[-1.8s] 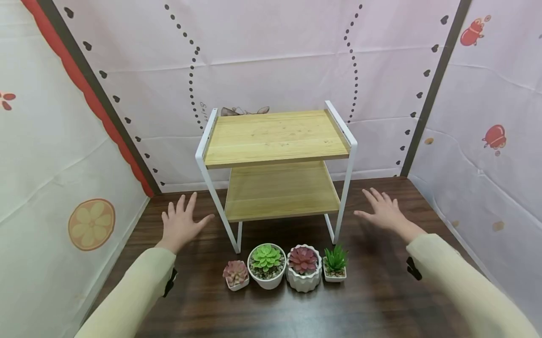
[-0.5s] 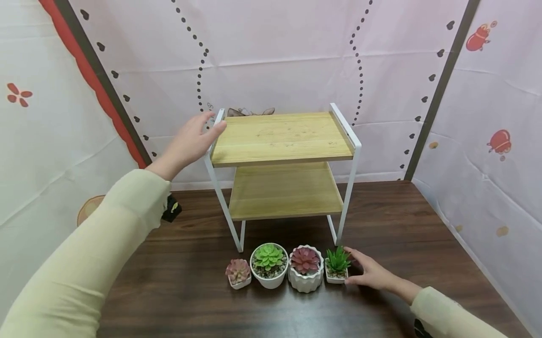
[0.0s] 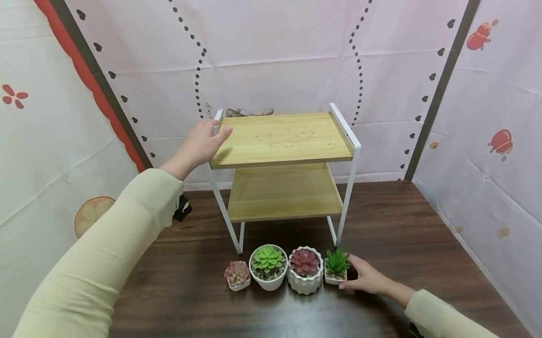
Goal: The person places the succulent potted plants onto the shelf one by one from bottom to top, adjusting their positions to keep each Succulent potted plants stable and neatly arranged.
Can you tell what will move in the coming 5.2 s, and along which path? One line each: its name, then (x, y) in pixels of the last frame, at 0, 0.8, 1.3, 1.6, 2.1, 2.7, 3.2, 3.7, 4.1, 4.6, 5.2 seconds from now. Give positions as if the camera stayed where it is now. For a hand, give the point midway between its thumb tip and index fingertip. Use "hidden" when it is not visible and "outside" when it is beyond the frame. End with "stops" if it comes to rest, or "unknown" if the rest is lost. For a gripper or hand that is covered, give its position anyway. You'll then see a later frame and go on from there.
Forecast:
spiky green succulent in square white pot: (336, 269) (337, 268) (340, 254) (336, 241) (319, 220) (286, 200) (267, 197) stops
right hand: (326, 268) (325, 269) (329, 257) (325, 244) (310, 225) (278, 202) (260, 197) (259, 196) (258, 197) (258, 198) (274, 195)

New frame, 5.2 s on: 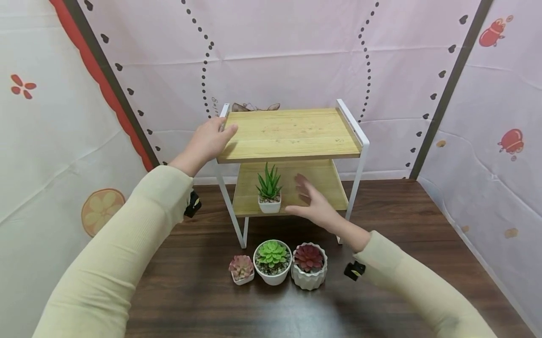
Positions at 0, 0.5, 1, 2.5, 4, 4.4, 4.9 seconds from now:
dark red succulent in ribbed white pot: (309, 266) (309, 266) (309, 265) (309, 265) (320, 235) (315, 210) (311, 199)
right hand: (280, 190) (303, 241) (303, 258) (297, 260) (311, 228) (305, 203) (301, 190)

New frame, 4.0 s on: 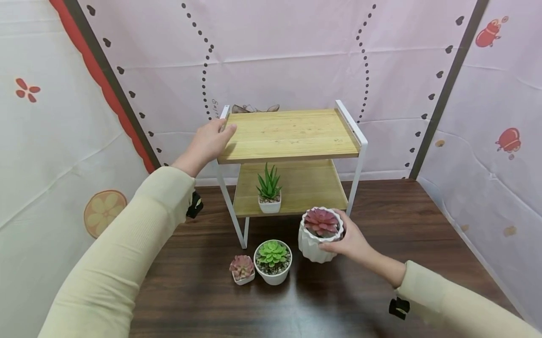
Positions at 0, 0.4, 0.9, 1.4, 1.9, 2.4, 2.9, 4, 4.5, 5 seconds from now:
dark red succulent in ribbed white pot: (320, 234) (314, 210) (311, 199) (309, 196) (310, 193) (310, 190) stops
right hand: (311, 227) (304, 203) (301, 190) (301, 188) (306, 185) (306, 182) stops

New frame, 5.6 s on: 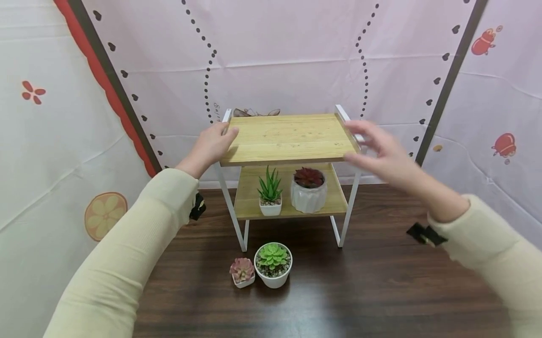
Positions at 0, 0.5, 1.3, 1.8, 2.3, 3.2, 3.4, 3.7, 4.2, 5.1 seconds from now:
pink succulent in square white pot: (242, 272) (242, 272) (242, 272) (242, 272) (242, 271) (238, 267) (235, 251) (231, 219) (244, 160) (257, 136)
left hand: (223, 126) (223, 125) (209, 161) (229, 254) (235, 271) (230, 268) (227, 253) (224, 219) (236, 166) (247, 139)
right hand: (329, 143) (341, 125) (336, 128) stops

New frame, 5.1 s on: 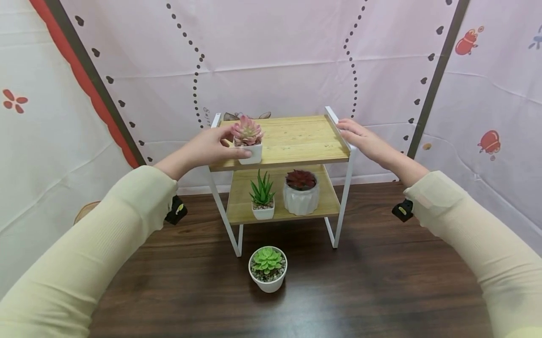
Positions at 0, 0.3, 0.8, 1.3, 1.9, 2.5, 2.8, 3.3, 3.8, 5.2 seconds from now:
light green succulent in round white pot: (268, 268) (268, 268) (268, 268) (268, 268) (268, 268) (268, 268) (268, 267) (268, 267) (268, 267) (301, 181)
left hand: (237, 144) (238, 144) (238, 144) (228, 132) (191, 183) (244, 263) (251, 264) (255, 262) (256, 263) (287, 175)

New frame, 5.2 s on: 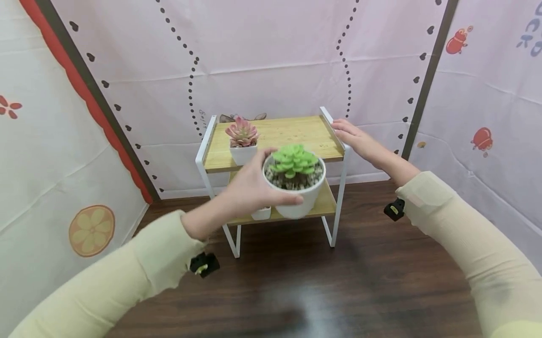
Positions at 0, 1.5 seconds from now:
light green succulent in round white pot: (294, 179) (306, 127)
left hand: (281, 174) (294, 119)

